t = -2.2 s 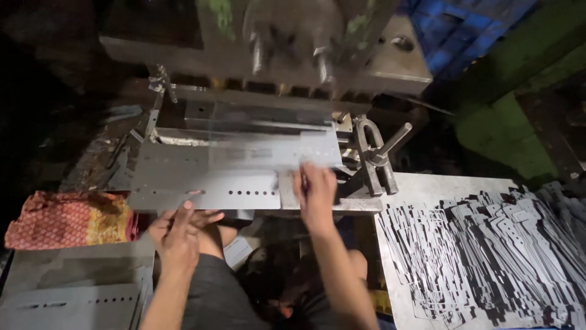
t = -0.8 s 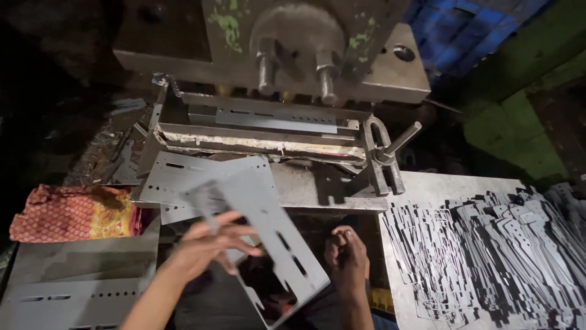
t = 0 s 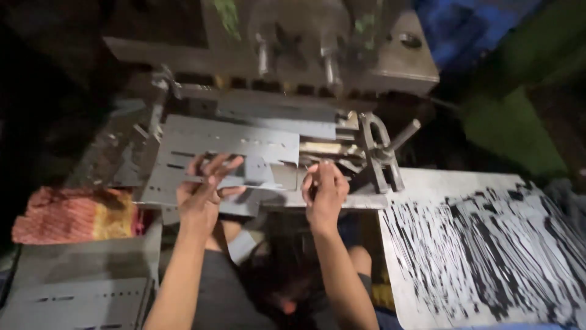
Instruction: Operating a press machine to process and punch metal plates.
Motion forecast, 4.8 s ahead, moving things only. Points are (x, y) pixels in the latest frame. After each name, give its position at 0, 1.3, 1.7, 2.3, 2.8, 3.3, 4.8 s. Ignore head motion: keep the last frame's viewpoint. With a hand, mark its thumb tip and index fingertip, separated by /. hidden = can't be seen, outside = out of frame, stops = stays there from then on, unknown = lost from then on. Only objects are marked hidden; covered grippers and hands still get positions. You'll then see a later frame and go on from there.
gray slotted metal plate: (229, 158) (280, 117) (280, 117) (280, 126) (427, 264) hidden hidden
gray slotted metal plate: (277, 117) (294, 271) (301, 272) (220, 194) (282, 125) (276, 121) hidden
gray slotted metal plate: (209, 187) (209, 187) (209, 187) (209, 187) (209, 187) (199, 201) (279, 118)
left hand: (214, 185)/(209, 158) (283, 140)/(291, 155) (278, 258)/(299, 242) (201, 217)/(196, 191) (273, 129)/(280, 140) (213, 230)/(217, 194) (275, 158)/(277, 159)
right hand: (326, 167)/(310, 176) (336, 277)/(321, 282) (323, 247)/(310, 253) (313, 127)/(300, 131) (448, 296)/(430, 294) (349, 275)/(349, 266) (447, 282)/(444, 279)

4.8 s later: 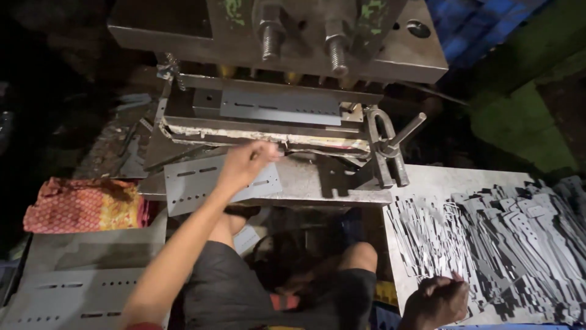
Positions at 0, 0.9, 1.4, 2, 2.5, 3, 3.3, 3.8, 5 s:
gray slotted metal plate: (280, 108) (280, 108) (280, 108) (271, 116) (285, 262) (290, 281) (267, 266) (207, 178) (266, 114)
gray slotted metal plate: (212, 181) (208, 174) (210, 180) (198, 173) (272, 108) (270, 110) (270, 110) (274, 132) (269, 253)
left hand: (272, 148)/(274, 149) (223, 198)/(217, 181) (208, 161)/(209, 146) (180, 203)/(181, 201) (270, 121)/(279, 134) (268, 256)/(288, 237) (233, 258)/(255, 242) (191, 202)/(186, 181) (237, 251)/(263, 227)
right hand: (444, 273)/(441, 269) (280, 259)/(274, 260) (286, 257)/(280, 256) (306, 128)/(296, 142) (330, 272)/(319, 283) (318, 250)/(302, 254) (301, 230)/(291, 242) (311, 148)/(301, 168) (320, 226)/(308, 232)

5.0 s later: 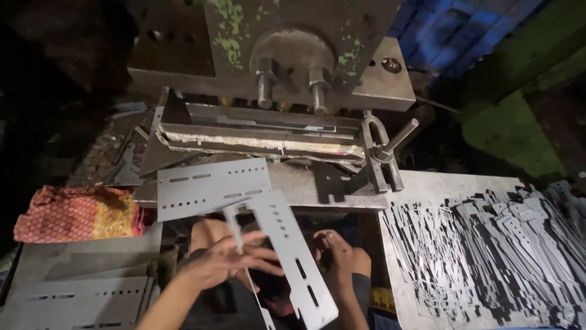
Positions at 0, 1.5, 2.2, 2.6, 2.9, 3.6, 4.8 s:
gray slotted metal plate: (279, 261) (281, 127) (411, 258) hidden hidden hidden hidden
gray slotted metal plate: (214, 187) (148, 199) (279, 117) (270, 119) stops
stack of gray metal plates: (81, 303) (81, 303) (81, 303) (81, 303) (81, 303) (51, 324) (88, 329)
left hand: (248, 259)/(273, 235) (153, 237)/(155, 241) (274, 124)/(287, 137) (191, 269)/(193, 261) unknown
right hand: (328, 235)/(317, 240) (319, 212)/(314, 205) (432, 290)/(416, 296) (341, 273)/(334, 268) (260, 278)/(257, 273) (261, 260)/(261, 257) outside/(136, 276)

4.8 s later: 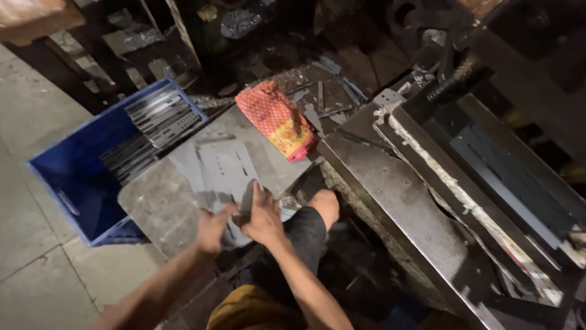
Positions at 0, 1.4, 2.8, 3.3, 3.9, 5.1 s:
stack of gray metal plates: (223, 183) (244, 183) (403, 184) (336, 153) stops
stack of gray metal plates: (186, 165) (186, 165) (186, 165) (186, 165) (233, 191) (298, 220)
left hand: (231, 220)/(233, 204) (224, 211)/(231, 202) (353, 187)/(354, 189) (204, 172)/(167, 165) (218, 159)/(198, 140) (273, 232)/(273, 214)
right hand: (236, 219)/(261, 179) (233, 234)/(260, 188) (395, 247)/(446, 203) (290, 239)/(297, 225) (254, 212)/(259, 205) (325, 256)/(319, 235)

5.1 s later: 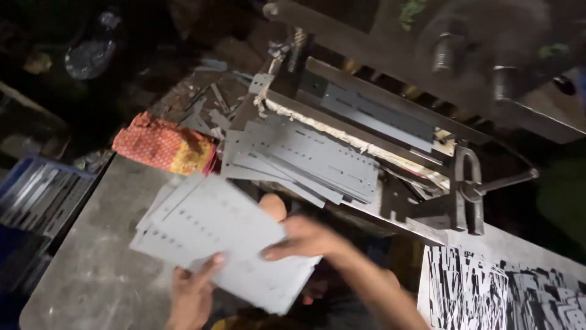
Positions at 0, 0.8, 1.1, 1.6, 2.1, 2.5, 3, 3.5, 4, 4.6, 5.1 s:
gray slotted metal plate: (377, 117) (377, 117) (377, 117) (379, 130) (337, 271) (350, 273) (338, 275) stops
stack of gray metal plates: (224, 240) (316, 164) (320, 171) (326, 173) (334, 175) (349, 181) (349, 181) (350, 185) (366, 183) stops
gray slotted metal plate: hidden hidden hidden hidden (349, 174) (357, 178) (355, 176) (352, 178) (347, 175) (338, 137) (392, 124)
left hand: (216, 261)/(209, 243) (335, 205)/(333, 158) (324, 224)/(340, 153) (325, 204)/(337, 165) (307, 214)/(345, 166) (314, 217)/(353, 159) (318, 215)/(349, 159) (321, 215)/(344, 170) (328, 199)/(340, 169) (290, 163)/(294, 162) (372, 121)/(369, 136)
right hand: (268, 256)/(256, 239) (353, 175)/(362, 155) (378, 144)/(369, 144) (393, 144)/(380, 148) (354, 300)/(344, 292) (361, 305)/(347, 318) (351, 303)/(340, 324) (352, 307)/(341, 317) (354, 309)/(342, 320) (351, 306)/(341, 322) (351, 306)/(341, 322)

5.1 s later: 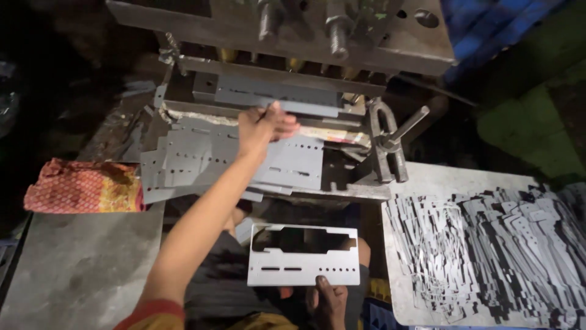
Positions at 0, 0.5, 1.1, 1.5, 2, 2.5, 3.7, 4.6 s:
gray slotted metal plate: (304, 255) (301, 263) (318, 266) (284, 241) (276, 101) (285, 100) (285, 100) (287, 133)
gray slotted metal plate: (277, 96) (284, 104) (291, 103) (291, 103) (297, 195) (279, 261) (284, 268) (247, 168)
left hand: (278, 100)/(284, 114) (285, 112)/(290, 124) (311, 232)/(327, 233) (253, 237)/(274, 216) (267, 111)/(277, 115) (271, 183)/(265, 167) (260, 194)/(258, 175) (227, 140)/(242, 129)
right hand: (322, 277)/(316, 295) (320, 281)/(316, 306) (352, 263)/(344, 250) (320, 185)/(309, 182) (346, 211)/(336, 233) (330, 273)/(317, 285) (334, 281)/(326, 292) (345, 174)/(340, 192)

